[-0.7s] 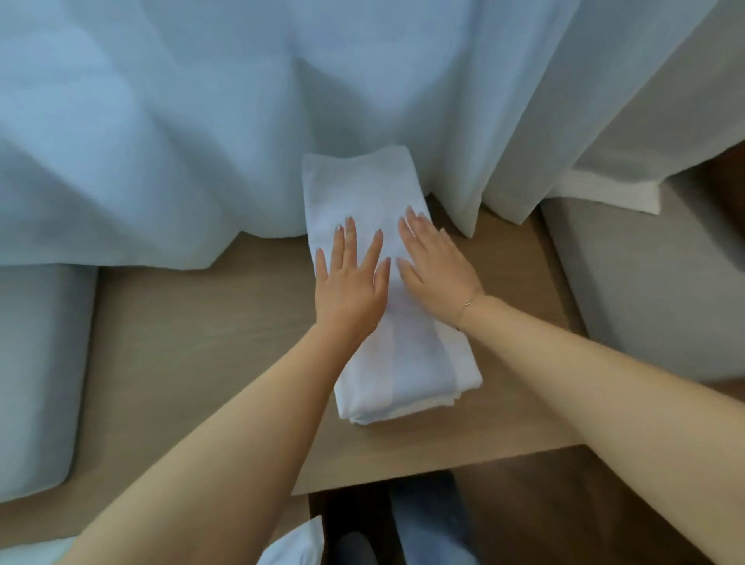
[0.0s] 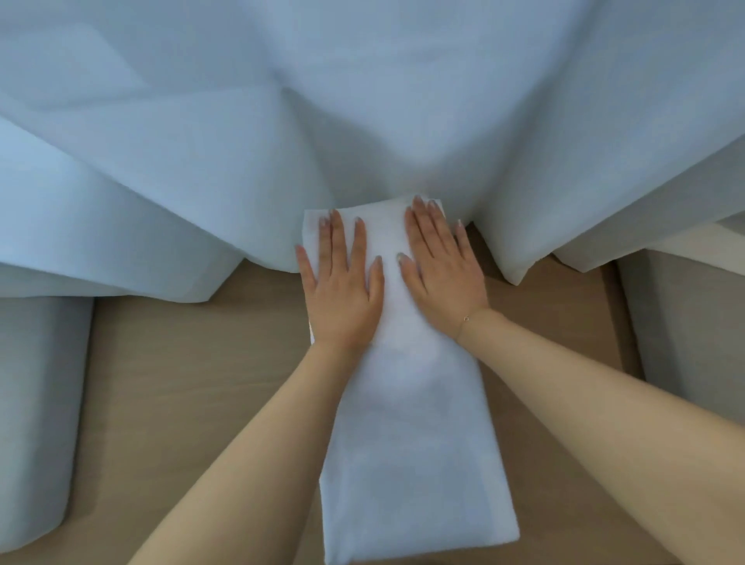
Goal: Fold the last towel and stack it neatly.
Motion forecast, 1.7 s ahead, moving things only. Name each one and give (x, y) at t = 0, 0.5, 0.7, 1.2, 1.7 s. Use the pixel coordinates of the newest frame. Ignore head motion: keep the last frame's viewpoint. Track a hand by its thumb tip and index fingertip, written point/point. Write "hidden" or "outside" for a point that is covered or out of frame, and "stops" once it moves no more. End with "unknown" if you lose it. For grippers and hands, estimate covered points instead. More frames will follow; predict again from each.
left hand: (373, 258)/(351, 217) (378, 327)/(313, 283) (368, 337)/(326, 312) (365, 373)/(363, 360) (349, 435)/(323, 386)
right hand: (404, 255)/(413, 211) (438, 310)/(483, 273) (435, 336)/(445, 318) (443, 360)/(441, 349) (455, 431)/(467, 400)

